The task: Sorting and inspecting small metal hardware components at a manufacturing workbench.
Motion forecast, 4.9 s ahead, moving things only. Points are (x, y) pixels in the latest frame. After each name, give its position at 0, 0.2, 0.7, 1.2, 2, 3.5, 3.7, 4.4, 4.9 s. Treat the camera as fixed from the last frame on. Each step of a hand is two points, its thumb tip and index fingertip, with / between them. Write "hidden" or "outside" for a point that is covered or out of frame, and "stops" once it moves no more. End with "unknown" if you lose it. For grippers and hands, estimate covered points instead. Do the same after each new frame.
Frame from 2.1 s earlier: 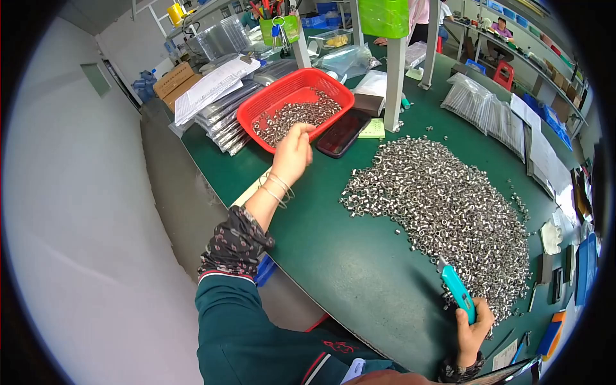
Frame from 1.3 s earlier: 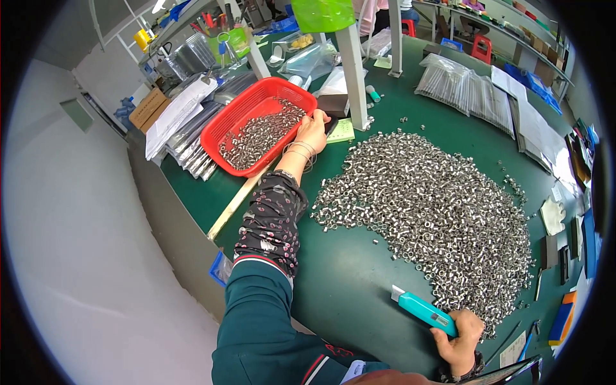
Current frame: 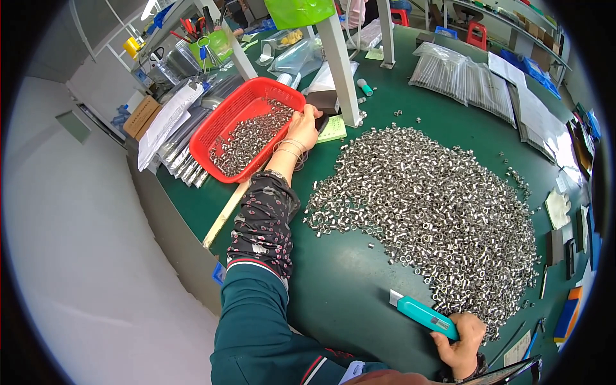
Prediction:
teal utility knife: (427, 318) (427, 318) (426, 317) (427, 316) (405, 320) (397, 326) (395, 319) (399, 333) (435, 315)
small metal ring: hidden hidden hidden hidden hidden hidden hidden (347, 199) (416, 268)
left hand: (308, 129)/(315, 113) (308, 129)/(315, 114) (306, 129)/(314, 113) (283, 137)/(292, 128) (318, 138)/(320, 125) (399, 265)/(403, 254) (403, 267)/(405, 259) (344, 205)/(345, 196) (407, 267)/(413, 262)

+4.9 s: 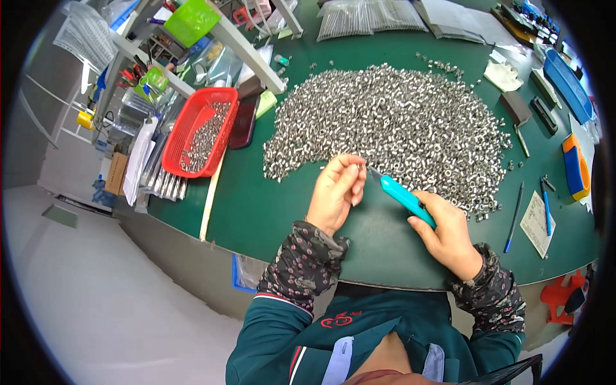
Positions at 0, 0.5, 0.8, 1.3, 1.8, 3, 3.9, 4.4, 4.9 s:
left hand: (353, 166)/(358, 162) (356, 165)/(363, 161) (358, 166)/(365, 163) (355, 164)/(362, 161) (357, 166)/(363, 163) (358, 169)/(363, 169) (358, 170)/(364, 171) (359, 168)/(365, 172) (359, 168)/(363, 176)
right hand: (413, 220)/(416, 198) (415, 213)/(413, 194) (412, 215)/(411, 197) (419, 208)/(420, 186) (414, 214)/(412, 195) (417, 211)/(418, 189) (421, 210)/(421, 182) (421, 211)/(422, 184) unknown

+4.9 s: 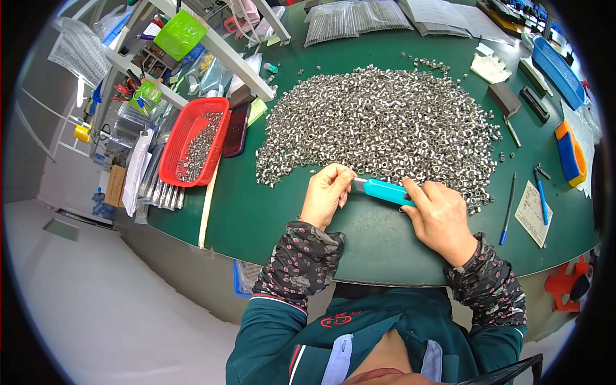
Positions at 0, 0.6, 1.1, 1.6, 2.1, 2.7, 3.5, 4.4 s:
teal utility knife: (391, 193) (390, 194) (388, 197) (388, 201) (389, 200) (392, 194) (390, 208) (408, 194)
small metal ring: (353, 175) (351, 175) (348, 175) (350, 181) (352, 186) (358, 194) (340, 165) (341, 164)
left hand: (349, 171)/(353, 178) (346, 168)/(352, 180) (342, 165)/(350, 182) (349, 171)/(350, 190) (353, 176)/(349, 192) (359, 185)/(353, 199) (334, 166)/(336, 163) (333, 164)/(335, 161)

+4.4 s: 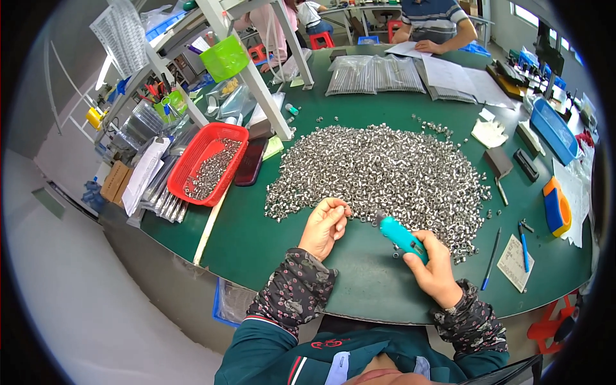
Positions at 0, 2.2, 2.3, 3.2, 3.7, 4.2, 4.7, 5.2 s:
teal utility knife: (404, 240) (378, 239) (378, 238) (365, 233) (374, 246) (362, 255) (361, 251) (357, 249)
small metal ring: (347, 209) (352, 210) (352, 210) (345, 197) (342, 201) stops
right hand: (407, 255)/(415, 241) (387, 259)/(384, 241) (387, 259)/(384, 241) (371, 268)/(376, 223) (396, 260)/(353, 248) (368, 278)/(351, 252) (371, 263)/(346, 243) (366, 270)/(352, 237)

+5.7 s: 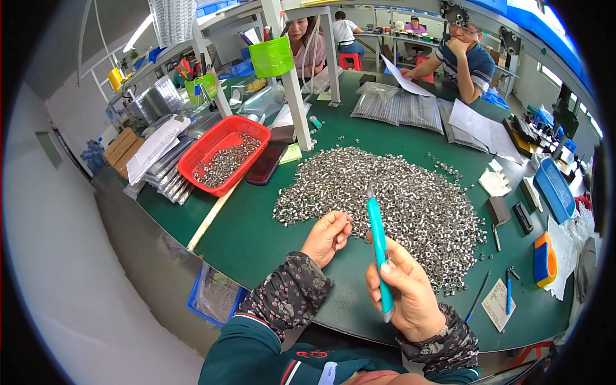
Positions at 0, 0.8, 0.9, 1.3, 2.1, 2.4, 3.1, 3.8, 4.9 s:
teal utility knife: (379, 251) (374, 255) (375, 253) (485, 207) (498, 212) (486, 205) (480, 205) (467, 209) (399, 249)
small metal ring: (347, 216) (355, 222) (356, 221) (286, 193) (309, 181) (306, 184) (322, 186) (336, 196) (351, 197)
left hand: (343, 217)/(349, 221) (349, 222)/(353, 221) (351, 222)/(355, 221) (275, 193)/(287, 194) (301, 182)/(305, 178) (298, 184)/(309, 186) (318, 191)/(321, 186) (333, 198)/(334, 194) (346, 199)/(350, 198)
right hand: (384, 265)/(373, 240) (378, 273)/(370, 241) (378, 271)/(370, 239) (493, 207)/(486, 187) (507, 207)/(497, 185) (495, 201)/(483, 184) (490, 201)/(475, 183) (475, 204)/(462, 189) (392, 267)/(392, 258)

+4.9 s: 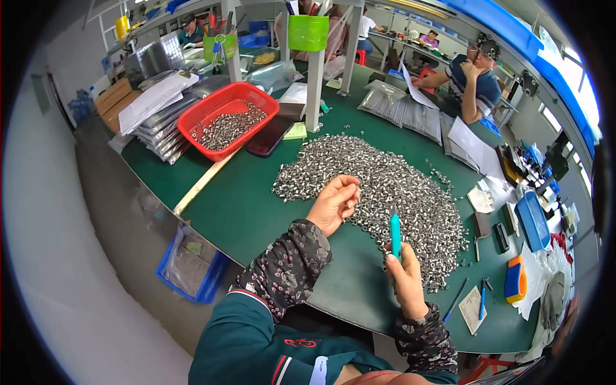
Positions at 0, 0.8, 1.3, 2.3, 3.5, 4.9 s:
teal utility knife: (396, 242) (477, 226) (474, 225) (457, 222) (400, 172) (455, 201)
right hand: (388, 258)/(388, 250) (482, 218)/(486, 196) (476, 213)/(470, 195) (458, 211)/(449, 198) (396, 160)/(390, 161) (459, 187)/(452, 184)

